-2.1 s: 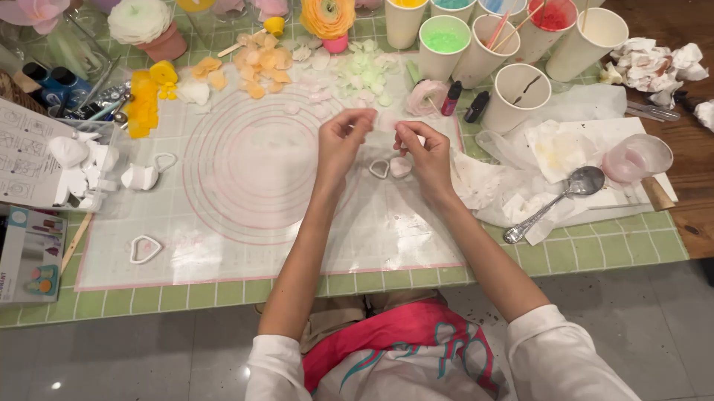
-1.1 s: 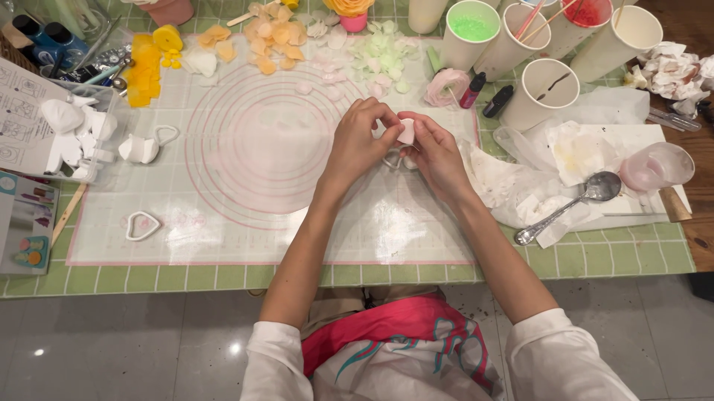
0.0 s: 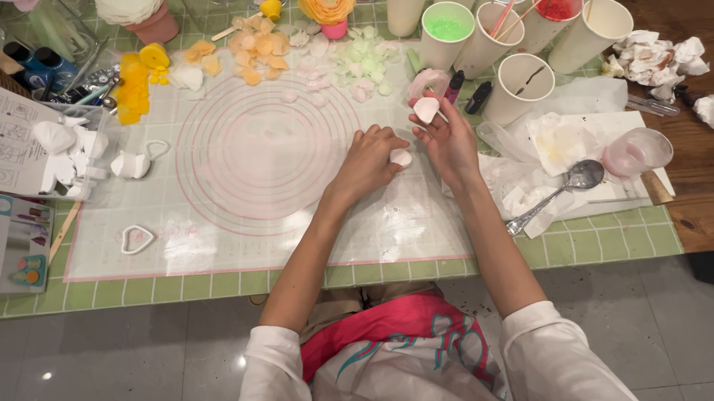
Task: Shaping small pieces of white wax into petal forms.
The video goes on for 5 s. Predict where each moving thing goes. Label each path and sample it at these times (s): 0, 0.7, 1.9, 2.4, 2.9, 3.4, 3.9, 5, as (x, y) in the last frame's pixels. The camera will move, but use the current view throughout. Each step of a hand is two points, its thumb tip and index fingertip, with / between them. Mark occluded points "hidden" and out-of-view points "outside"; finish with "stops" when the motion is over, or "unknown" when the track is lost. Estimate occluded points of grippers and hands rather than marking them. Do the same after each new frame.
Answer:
white petal mold half, cupped: (426, 109) (408, 117) (400, 121) (399, 128) (405, 118) (395, 119) (404, 120) (406, 123)
white petal mold half, domed: (400, 158) (400, 119) (399, 126) (396, 132) (404, 125) (389, 122) (387, 122) (404, 168)
thin pale wax petal: (426, 108) hidden hidden hidden hidden hidden hidden (402, 125)
left hand: (399, 172)/(407, 148) (406, 134)/(395, 102) (394, 128)/(392, 119) (392, 131)/(391, 126) (405, 132)/(401, 113) (383, 119)/(381, 107) (381, 119)/(381, 104) (395, 132)/(394, 122)
right hand: (447, 101)/(425, 93) (423, 113)/(402, 104) (404, 132)/(402, 116) (400, 134)/(397, 121) (417, 125)/(408, 115) (403, 124)/(396, 109) (401, 129)/(400, 110) (411, 128)/(401, 116)

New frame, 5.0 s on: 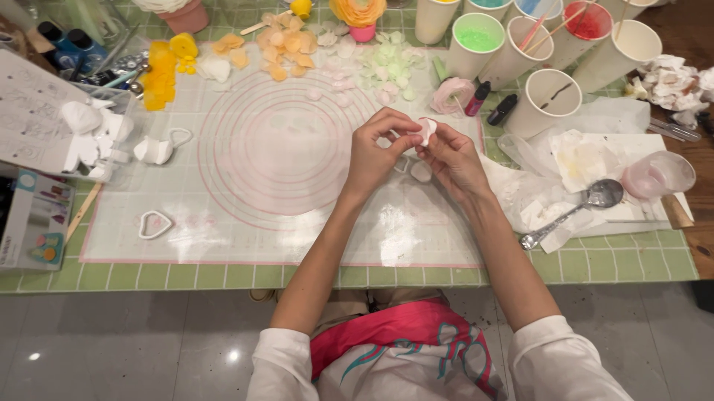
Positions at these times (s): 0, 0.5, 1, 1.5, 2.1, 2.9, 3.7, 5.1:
white petal mold half, cupped: (427, 130) (425, 127) (426, 132) (431, 129) (462, 122) (299, 126) hidden hidden
small white petal cutter: (402, 165) (402, 165) (402, 165) (402, 165) (394, 166) (246, 130) (246, 132) (251, 133)
thin pale wax petal: (424, 133) (320, 78) (302, 90) hidden hidden hidden hidden hidden
left hand: (418, 139)/(418, 129) (312, 82)/(313, 70) (292, 92)/(295, 83) (315, 73)/(318, 65) (395, 177)/(391, 149) (254, 140)/(248, 118) (242, 139)/(243, 124) (257, 143)/(250, 120)
right hand: (432, 136)/(422, 123) (438, 129)/(423, 116) (443, 127)/(424, 119) (447, 124)/(429, 115) (486, 104)/(463, 106) (283, 136)/(276, 122) (257, 143)/(259, 125) (267, 147)/(263, 118)

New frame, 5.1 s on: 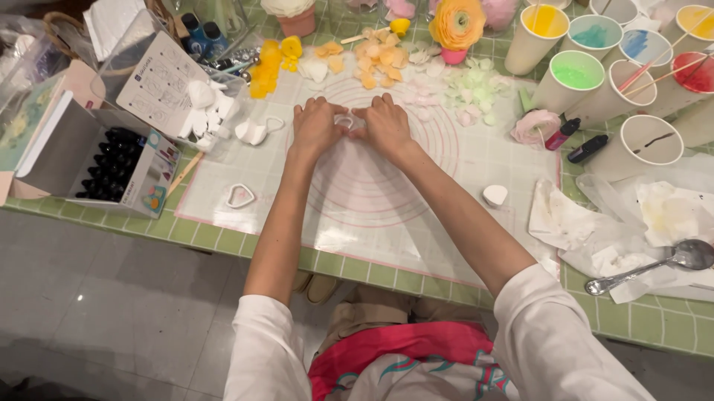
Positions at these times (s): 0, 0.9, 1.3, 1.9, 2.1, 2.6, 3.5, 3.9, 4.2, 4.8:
white petal mold half, cupped: hidden hidden hidden (456, 129) hidden hidden (534, 150) (513, 155) (486, 148) (472, 152)
small white petal cutter: (345, 121) (341, 117) (340, 121) (416, 110) (453, 118) (482, 129) (478, 168) (479, 188) stops
thin pale wax petal: hidden hidden hidden hidden hidden (476, 131) (477, 141) (478, 145) (471, 136) (471, 149)
left hand: (345, 132)/(343, 112) (339, 128)/(342, 112) (341, 132)/(342, 119) (406, 112)/(412, 100) (450, 121)/(454, 111) (474, 132)/(476, 123) (467, 163)/(478, 156) (476, 137)/(476, 135) (465, 134)/(466, 135) (471, 150)/(463, 149)
right hand: (353, 138)/(355, 112) (354, 138)/(357, 116) (361, 136)/(363, 109) (428, 128)/(431, 95) (458, 133)/(458, 108) (489, 135)/(489, 120) (516, 133)/(507, 135) (493, 143)/(482, 146) (505, 140)/(480, 132) (486, 148)/(468, 138)

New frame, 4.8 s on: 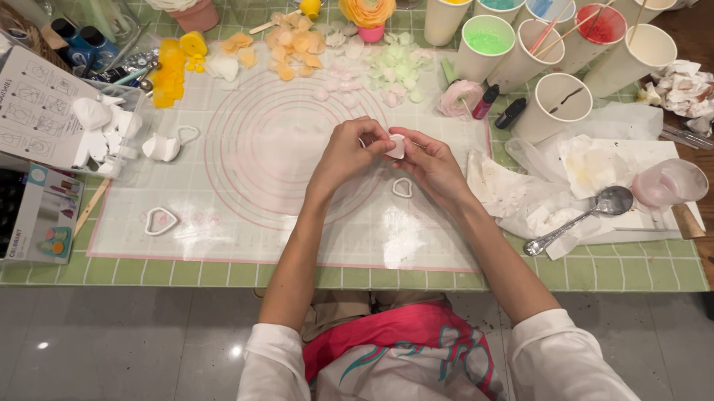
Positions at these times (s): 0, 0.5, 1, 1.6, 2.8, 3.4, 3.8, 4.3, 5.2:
white petal mold half, cupped: (396, 146) (398, 142) (421, 124) (431, 122) (419, 128) (416, 133) (412, 126) (422, 126) (422, 128)
white petal mold half, domed: (427, 177) (427, 177) (427, 177) (416, 130) (418, 133) (414, 137) (406, 128) (403, 120) (413, 170)
thin pale wax petal: (394, 144) (398, 141) (421, 123) (431, 119) hidden hidden hidden (420, 125) (417, 131)
left hand: (394, 145)/(386, 145) (398, 136)/(389, 133) (404, 127)/(400, 123) (423, 151)/(424, 117) (420, 135)/(420, 121) (413, 133)/(414, 128) (411, 122)/(403, 104) (409, 127)/(404, 110) (409, 128)/(407, 124)
right hand: (408, 141)/(390, 131) (411, 138)/(396, 129) (437, 119)/(422, 109) (455, 113)/(428, 109) (419, 137)/(418, 121) (416, 139)/(414, 128) (427, 126)/(409, 110) (433, 123)/(421, 111) (432, 125)/(422, 119)

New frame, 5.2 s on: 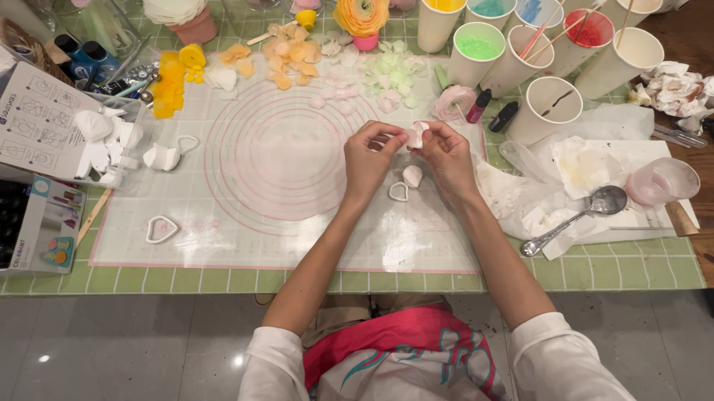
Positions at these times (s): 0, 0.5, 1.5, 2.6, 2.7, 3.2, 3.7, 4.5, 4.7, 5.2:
white petal mold half, cupped: (417, 135) (434, 122) (435, 123) hidden hidden hidden hidden hidden hidden hidden
small white petal cutter: (398, 192) (398, 192) (397, 192) (243, 150) (246, 151) (246, 147) (250, 146) (258, 147) (256, 142) (245, 144)
thin pale wax petal: (412, 137) (362, 104) hidden hidden hidden hidden hidden hidden hidden hidden
left hand: (404, 135)/(402, 131) (359, 103)/(356, 102) (406, 201)/(396, 182) (259, 159)/(246, 143) (253, 160)/(245, 143) (250, 154)/(246, 143) (251, 154)/(245, 143) (264, 151)/(248, 136) (260, 153)/(252, 133) (256, 155)/(245, 133)
right hand: (426, 131)/(417, 125) (447, 117)/(436, 109) (452, 117)/(439, 106) (262, 156)/(257, 140) (260, 156)/(258, 140) (260, 157)/(258, 141) (257, 156)/(260, 142) (272, 162)/(271, 143) stops

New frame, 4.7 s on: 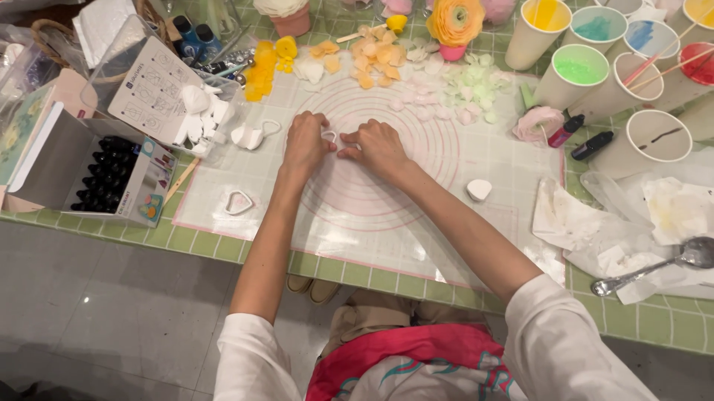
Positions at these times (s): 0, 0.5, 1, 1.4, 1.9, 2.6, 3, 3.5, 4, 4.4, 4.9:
white petal mold half, cupped: hidden hidden hidden (411, 148) (454, 150) (510, 152) (522, 150) (509, 158) (503, 145) (483, 147) (479, 148)
small white petal cutter: (329, 137) (323, 137) (318, 137) (346, 112) (466, 135) (476, 133) (483, 141) (465, 195) (449, 187) stops
thin pale wax petal: hidden hidden hidden hidden (464, 135) (472, 136) (473, 134) (474, 132) (475, 130) (481, 145) (479, 146)
left hand: (328, 148)/(325, 129) (327, 149)/(323, 127) (320, 145)/(322, 140) (348, 114)/(354, 105) (464, 135)/(471, 128) (469, 131)/(475, 126) (471, 142)/(476, 134) (453, 195)/(458, 186) (469, 133)/(468, 135) (479, 150)/(469, 151) (474, 146)/(467, 145)
right hand: (339, 157)/(343, 138) (339, 157)/(343, 136) (355, 159)/(359, 142) (382, 150)/(382, 122) (471, 144)/(473, 123) (486, 140)/(479, 139) (504, 136)/(493, 135) (509, 138)/(500, 136) (522, 134)/(498, 126) (497, 137)/(479, 131) (492, 141)/(475, 134)

